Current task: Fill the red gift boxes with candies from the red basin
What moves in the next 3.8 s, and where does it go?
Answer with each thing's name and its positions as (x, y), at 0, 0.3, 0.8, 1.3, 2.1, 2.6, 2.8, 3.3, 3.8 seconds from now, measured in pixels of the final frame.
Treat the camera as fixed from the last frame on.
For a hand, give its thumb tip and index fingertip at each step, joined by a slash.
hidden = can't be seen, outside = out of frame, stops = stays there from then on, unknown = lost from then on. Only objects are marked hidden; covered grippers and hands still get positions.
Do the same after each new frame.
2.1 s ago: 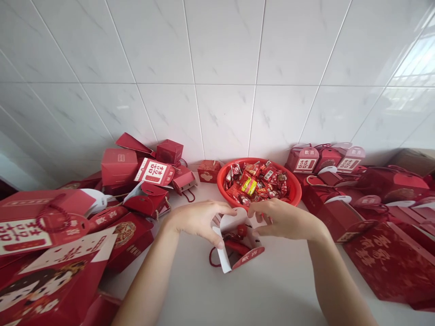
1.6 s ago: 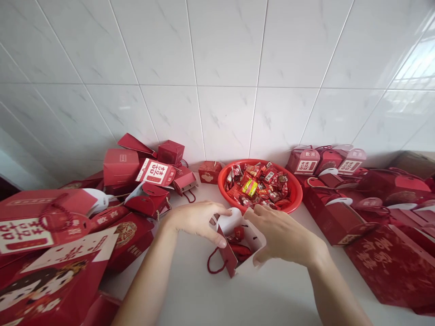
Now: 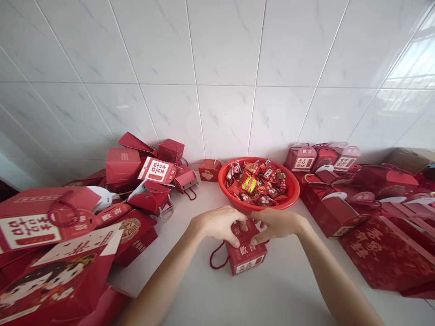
small red gift box with cord handles: (246, 248) (246, 248) (248, 248) (249, 249) (256, 244) (260, 242) (259, 239) (258, 240) (256, 241)
left hand: (238, 249)/(243, 234) (237, 247)/(241, 232) (237, 245)/(243, 227) (238, 245)/(247, 220) (257, 210)/(261, 184) (275, 230)/(270, 186) (278, 232)/(270, 186) (258, 211)/(253, 187) (260, 235)/(252, 230)
right hand: (252, 244)/(251, 228) (254, 239)/(251, 231) (255, 212)/(253, 214) (253, 217)/(249, 220) unknown

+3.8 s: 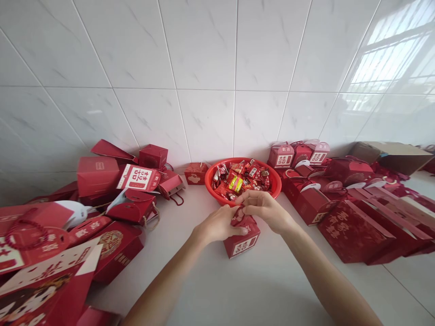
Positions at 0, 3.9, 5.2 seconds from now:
small red gift box with cord handles: (242, 236) (333, 153) (333, 153)
small red gift box with white label: (140, 179) hidden (167, 169)
left hand: (248, 232)/(239, 228) (285, 269)/(290, 270) (165, 154)/(168, 157)
right hand: (242, 212)/(238, 206) (299, 131)/(297, 130) (248, 232)/(233, 222)

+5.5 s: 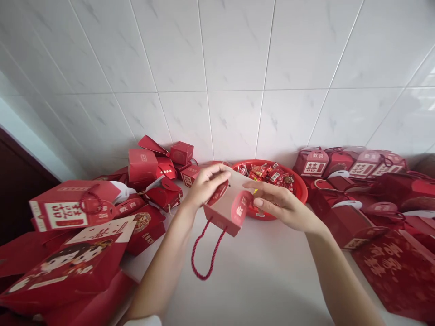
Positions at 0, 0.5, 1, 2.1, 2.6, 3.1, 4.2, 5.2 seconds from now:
small red gift box with white label: (228, 205) (237, 240) (241, 251) stops
left hand: (230, 171)/(229, 176) (238, 207)/(236, 207) (234, 227)/(241, 222) (230, 237)/(241, 218) (249, 201)/(252, 195) (255, 207)/(266, 200) (260, 183)/(261, 172) (260, 187)/(276, 172)
right hand: (255, 203)/(242, 192) (245, 227)/(263, 239) (261, 243)/(254, 232) (270, 227)/(258, 211) (263, 206)/(264, 201) (275, 178)/(280, 183) (280, 174)/(282, 176) (271, 179)/(274, 176)

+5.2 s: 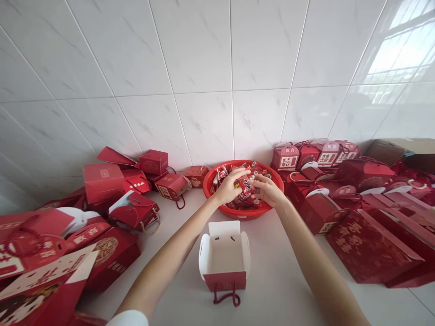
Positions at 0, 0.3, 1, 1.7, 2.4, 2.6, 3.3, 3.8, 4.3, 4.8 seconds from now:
handful of red wrapped candies: (253, 182) (257, 179) (257, 178) (259, 176) (256, 178) (254, 178) (260, 175) (260, 174) (254, 175) (227, 221)
left hand: (239, 189)/(252, 172) (241, 191)/(249, 183) (253, 199)/(257, 192) (243, 188)/(241, 174) (241, 178)/(241, 175) (247, 180)/(247, 176) (228, 201)/(241, 195) (239, 200)/(240, 197) (233, 208)/(236, 204) (209, 234)/(219, 230)
right hand: (248, 180)/(251, 176) (256, 178)/(259, 175) (259, 175)/(265, 174) (259, 174)/(263, 173) (253, 178)/(257, 175) (253, 179)/(256, 173) (260, 173)/(264, 172) (260, 173)/(263, 172) (253, 176)/(253, 173) (224, 228)/(230, 223)

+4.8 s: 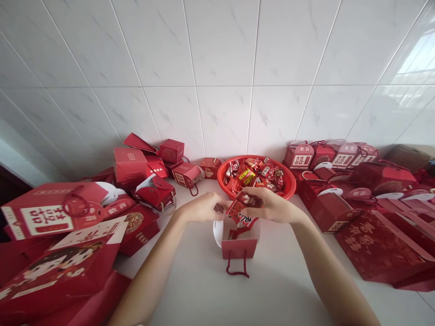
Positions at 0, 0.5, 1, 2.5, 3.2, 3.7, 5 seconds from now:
small red gift box with white label: (238, 235) (236, 230) (233, 229) (223, 234) (225, 234) (226, 234) (255, 224)
handful of red wrapped candies: (241, 207) (235, 225) hidden hidden hidden hidden hidden
left hand: (224, 218)/(232, 216) (221, 215)/(228, 209) (221, 222)/(223, 216) (226, 232)/(223, 219) (222, 227)/(229, 216) (230, 200)/(234, 191) (255, 215)/(245, 213)
right hand: (242, 211)/(246, 208) (244, 204)/(237, 197) (244, 224)/(250, 222) (246, 250)/(240, 251) (241, 215)/(232, 210) (239, 215)/(231, 210) (248, 190)/(252, 190)

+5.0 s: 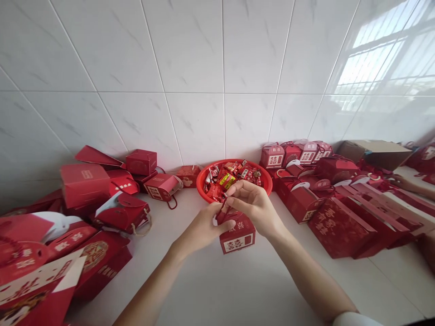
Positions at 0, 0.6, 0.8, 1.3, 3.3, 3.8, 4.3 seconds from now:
small red gift box with white label: (237, 231) (249, 225) (267, 196) (293, 158) (280, 162) stops
small red gift box with cord loop: (163, 187) (163, 187) (163, 187) (163, 187) (163, 187) (161, 185) (172, 196)
left hand: (237, 220)/(228, 220) (243, 224)/(240, 200) (246, 232)/(241, 202) (252, 247)/(247, 243) unknown
right hand: (227, 198)/(231, 197) (244, 192)/(239, 190) (270, 159)/(269, 155) (291, 133)/(290, 128) (248, 161)/(248, 155) (224, 226)/(215, 215) (223, 210)/(215, 196)

